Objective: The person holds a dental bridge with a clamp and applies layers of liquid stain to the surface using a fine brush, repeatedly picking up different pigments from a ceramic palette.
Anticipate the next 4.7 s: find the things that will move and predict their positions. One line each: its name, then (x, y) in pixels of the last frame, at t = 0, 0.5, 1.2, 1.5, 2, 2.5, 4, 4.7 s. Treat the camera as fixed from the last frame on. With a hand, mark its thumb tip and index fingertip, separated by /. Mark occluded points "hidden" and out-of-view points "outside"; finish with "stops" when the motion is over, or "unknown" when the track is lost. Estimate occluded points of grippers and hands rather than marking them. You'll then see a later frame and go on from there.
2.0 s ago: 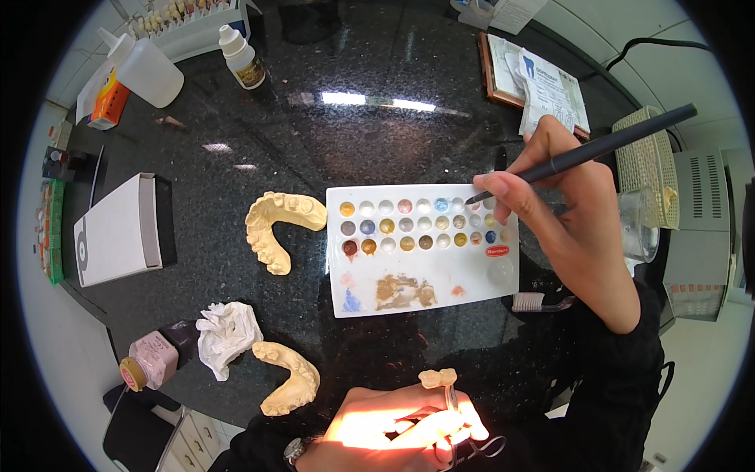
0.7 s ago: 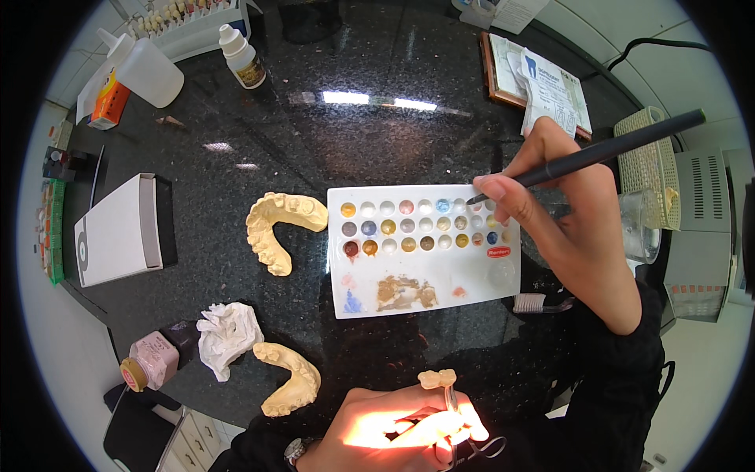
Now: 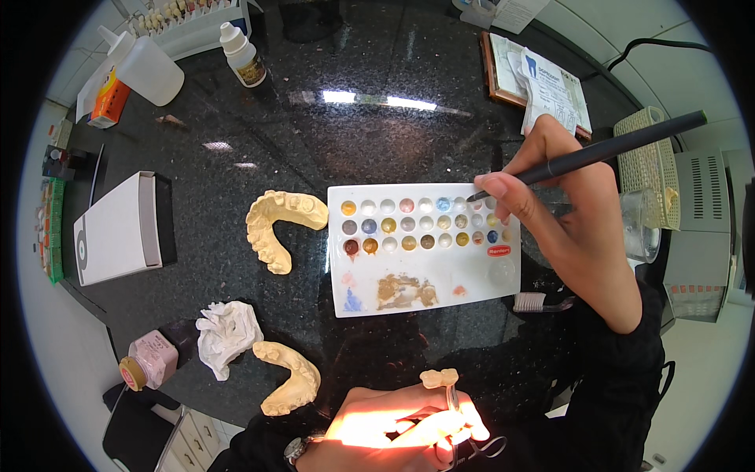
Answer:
fine brush with black handle: (589, 155) (592, 170) (619, 211) (618, 217) (618, 213) (618, 210) (590, 225) (592, 187)
right hand: (488, 183)/(512, 183) (501, 182)/(522, 184) (564, 217)/(560, 204) (550, 234)/(553, 226) (550, 235)/(549, 216) (548, 234)/(551, 220) (525, 225)/(521, 219) (507, 204)/(506, 195)

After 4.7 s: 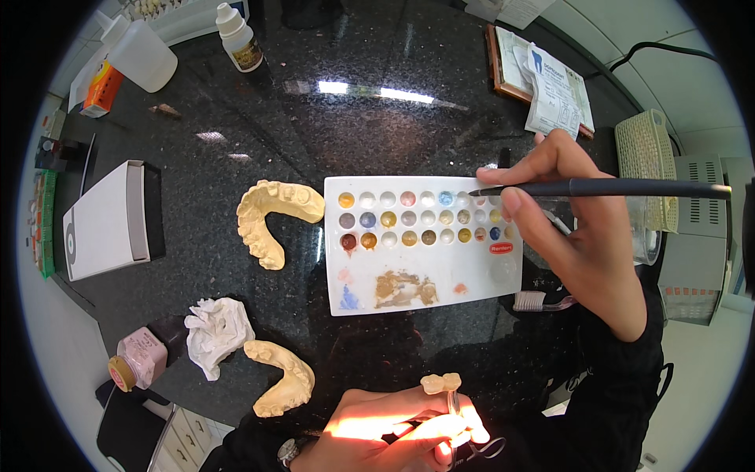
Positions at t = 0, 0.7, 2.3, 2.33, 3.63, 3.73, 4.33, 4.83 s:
fine brush with black handle: (600, 186) (604, 188) (601, 185) (603, 185) (623, 221) (622, 223) (608, 199) (605, 210)
right hand: (512, 201)/(512, 191) (510, 199)/(516, 192) (511, 197)/(517, 190) (511, 197)/(517, 190) (554, 237)/(558, 228) (553, 238)/(557, 230) (572, 217)/(574, 208) (528, 211)/(534, 197)

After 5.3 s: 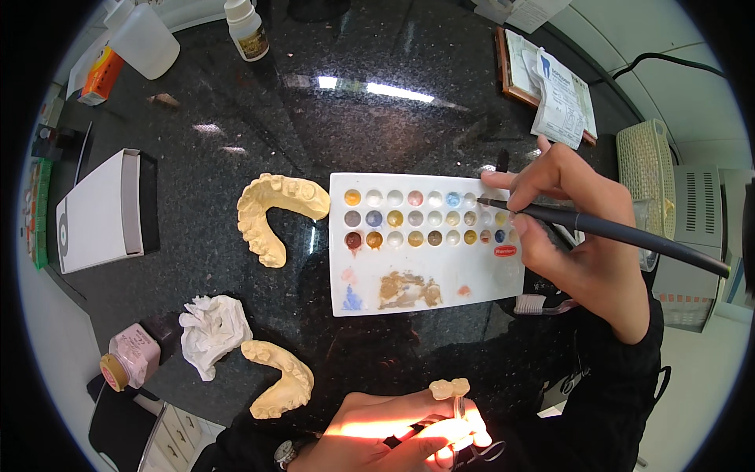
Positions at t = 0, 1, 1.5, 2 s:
fine brush with black handle: (605, 228) (611, 215) (613, 200) (612, 196)
right hand: (533, 223)/(533, 210) (531, 214)/(535, 203) (522, 206)/(532, 203) (520, 204)/(533, 200)

